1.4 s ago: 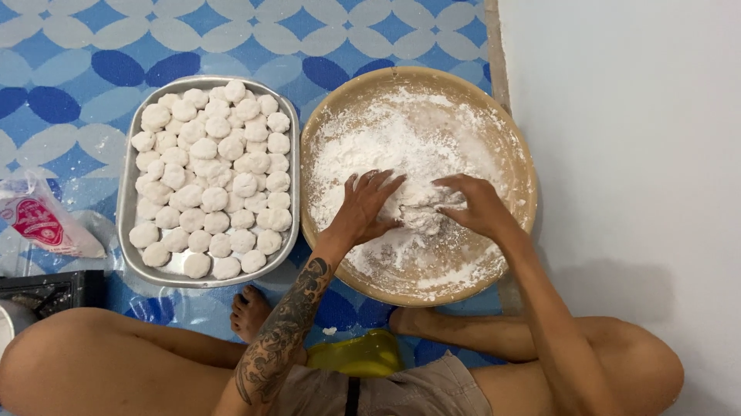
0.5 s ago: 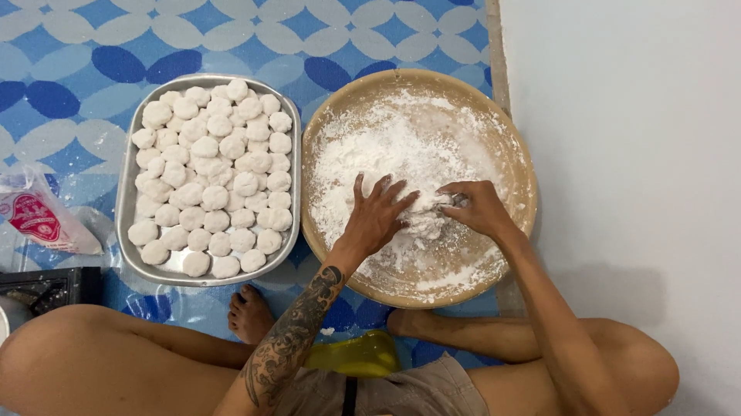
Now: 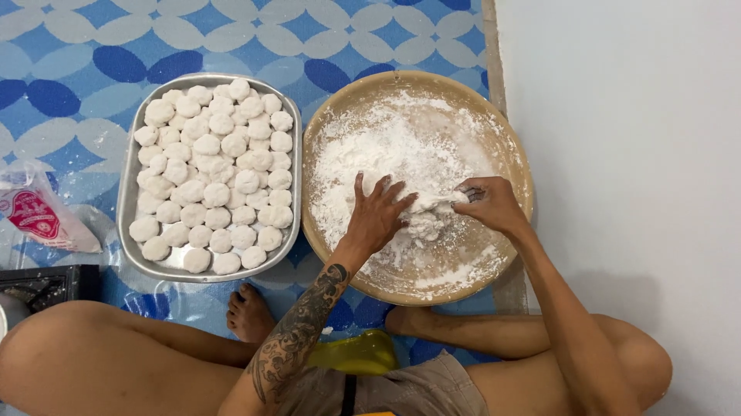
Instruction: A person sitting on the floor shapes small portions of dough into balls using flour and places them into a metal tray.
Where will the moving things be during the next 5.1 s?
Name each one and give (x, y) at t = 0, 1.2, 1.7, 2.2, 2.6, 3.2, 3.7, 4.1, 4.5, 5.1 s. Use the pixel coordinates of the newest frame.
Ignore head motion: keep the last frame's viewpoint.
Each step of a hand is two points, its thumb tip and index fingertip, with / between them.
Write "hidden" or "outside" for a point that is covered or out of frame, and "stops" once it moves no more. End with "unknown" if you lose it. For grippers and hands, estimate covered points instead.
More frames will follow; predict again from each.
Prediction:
small floured dough piece: (463, 198) (463, 198) (494, 184) (442, 168) (402, 157) (397, 161) (415, 151) (398, 166) (403, 158) (404, 160)
left hand: (404, 224)/(414, 198) (407, 220)/(414, 198) (406, 222)/(415, 196) (390, 193)/(385, 158) (346, 206)/(342, 177) (345, 217)/(341, 188) (341, 233)/(340, 244) (345, 239)/(343, 250) (348, 244)/(347, 253) (357, 240)/(358, 243)
right hand: (449, 211)/(457, 195) (445, 207)/(454, 197) (497, 192)/(497, 175) (429, 176)/(430, 162) (398, 165)/(401, 154) (399, 170)/(398, 162) (407, 160)/(415, 143) (394, 178)/(397, 162) (399, 173)/(401, 155) (396, 174)/(401, 151)

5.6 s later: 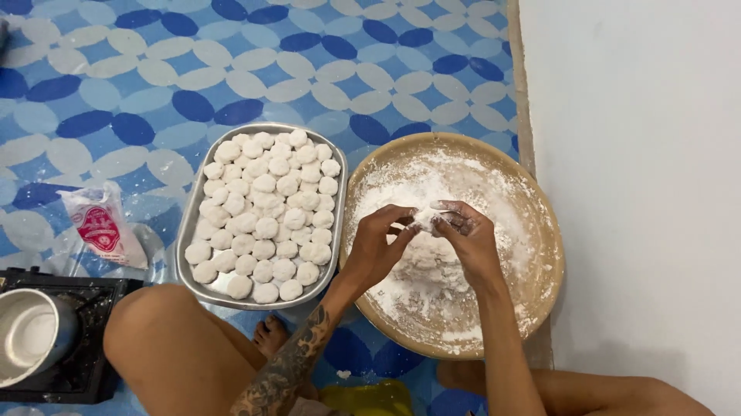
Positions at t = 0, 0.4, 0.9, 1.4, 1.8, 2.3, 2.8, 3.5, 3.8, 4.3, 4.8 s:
small floured dough piece: (426, 220) (422, 224) (423, 228) (410, 227) (414, 227) (404, 223) stops
left hand: (417, 227)/(420, 213) (412, 234)/(413, 225) (407, 232)/(409, 214) (403, 227)/(402, 215) (406, 230)/(398, 204) (399, 227)/(395, 216) (400, 234)/(394, 212) (398, 238)/(401, 219) (402, 239)/(405, 221) (397, 238)/(407, 214) (397, 236)/(404, 213)
right hand: (432, 221)/(436, 205) (423, 237)/(435, 212) (431, 237)/(435, 223) (411, 245)/(420, 222) (417, 238)/(417, 232) (412, 240)/(413, 225) (419, 235)/(405, 220) (413, 236)/(407, 222) (413, 237)/(416, 222) (420, 230)/(415, 217) (418, 229)/(419, 218)

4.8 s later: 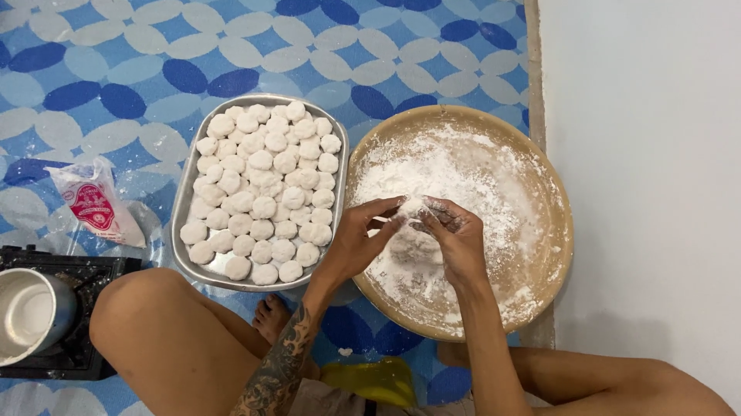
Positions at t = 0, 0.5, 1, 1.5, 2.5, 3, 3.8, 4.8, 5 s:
small floured dough piece: (412, 209) (406, 211) (406, 208) (416, 204) (425, 182) (418, 165) (407, 167) (448, 174) (449, 177)
left hand: (400, 222)/(407, 198) (394, 217)/(401, 204) (399, 214)/(397, 196) (402, 208)/(401, 202) (377, 191)/(374, 174) (367, 198)/(363, 178) (367, 200)/(367, 184) (377, 212)/(379, 197) (376, 215)/(379, 199)
right hand: (422, 215)/(424, 202) (413, 220)/(417, 205) (410, 219)/(416, 201) (416, 215)/(425, 202) (430, 191)/(437, 177) (419, 168)/(418, 160) (410, 168)/(406, 163) (442, 183)/(448, 169) (445, 183)/(449, 171)

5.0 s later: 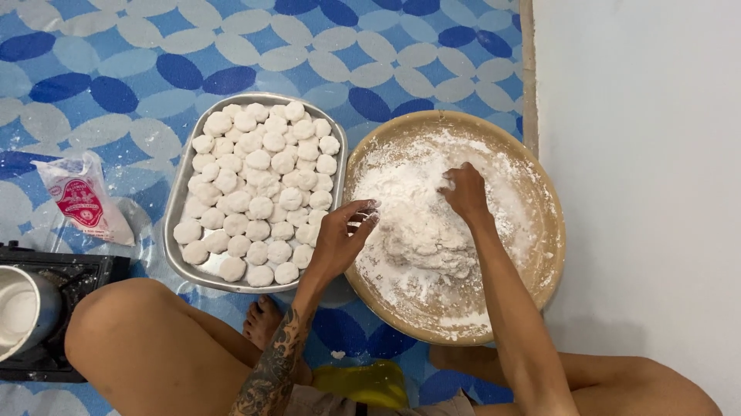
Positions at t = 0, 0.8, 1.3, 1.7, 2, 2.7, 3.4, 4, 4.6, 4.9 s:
small floured dough piece: (445, 183) (438, 184) (438, 185) (437, 185) (413, 210) (417, 218) stops
left hand: (374, 221)/(376, 204) (375, 221)/(379, 205) (375, 223)/(380, 208) (385, 219)/(389, 203) (407, 222)/(405, 202) (407, 222)/(411, 205) (404, 221)/(409, 209) (411, 228)/(410, 217) (405, 229)/(412, 215) (408, 229)/(406, 205)
right hand: (441, 189)/(445, 177) (437, 192)/(437, 181) (436, 195)/(442, 183) (433, 201)/(446, 180) (405, 232)/(418, 201) (421, 226)/(417, 221) (414, 232)/(425, 213) (429, 229)/(441, 215) (419, 231)/(428, 214) (421, 231)/(431, 217)

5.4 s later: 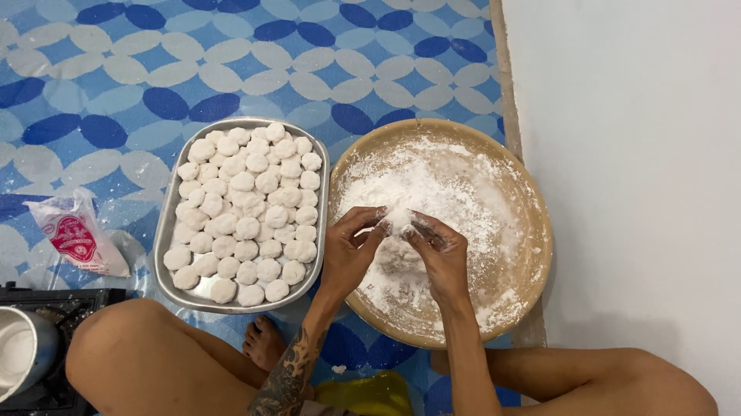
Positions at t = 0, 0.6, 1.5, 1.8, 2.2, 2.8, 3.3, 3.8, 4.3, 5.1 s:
right hand: (403, 232)/(409, 217) (405, 230)/(419, 213) (410, 229)/(414, 216) (409, 225)/(418, 213) (403, 231)/(415, 213) (397, 233)/(410, 214) (411, 227)/(424, 212) (411, 229)/(424, 217) (403, 234)/(419, 210) (407, 229)/(418, 211)

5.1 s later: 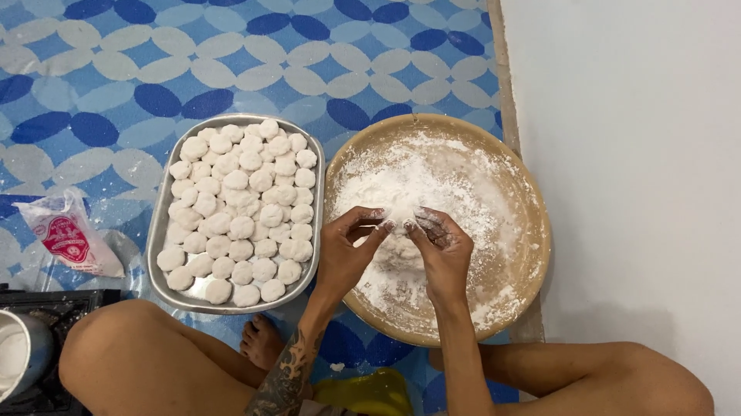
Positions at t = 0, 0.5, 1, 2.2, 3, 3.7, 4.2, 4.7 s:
small floured dough piece: (401, 215) (401, 215) (402, 214) (309, 172) (300, 171) stops
small floured dough piece: hidden hidden hidden hidden hidden (378, 206) (385, 196) (394, 171)
left hand: (393, 228)/(387, 216) (389, 224)/(392, 211) (390, 230)/(388, 207) (301, 183)/(294, 163) (382, 257)/(359, 220) (387, 261)/(360, 229) (385, 264)/(373, 224) (386, 264)/(374, 224)
right hand: (404, 227)/(416, 209) (398, 233)/(413, 208) (407, 224)/(418, 208) (322, 173)/(320, 164) (381, 211)/(381, 200) (377, 222)/(375, 207) (385, 209)/(380, 197) (395, 181)/(390, 169)

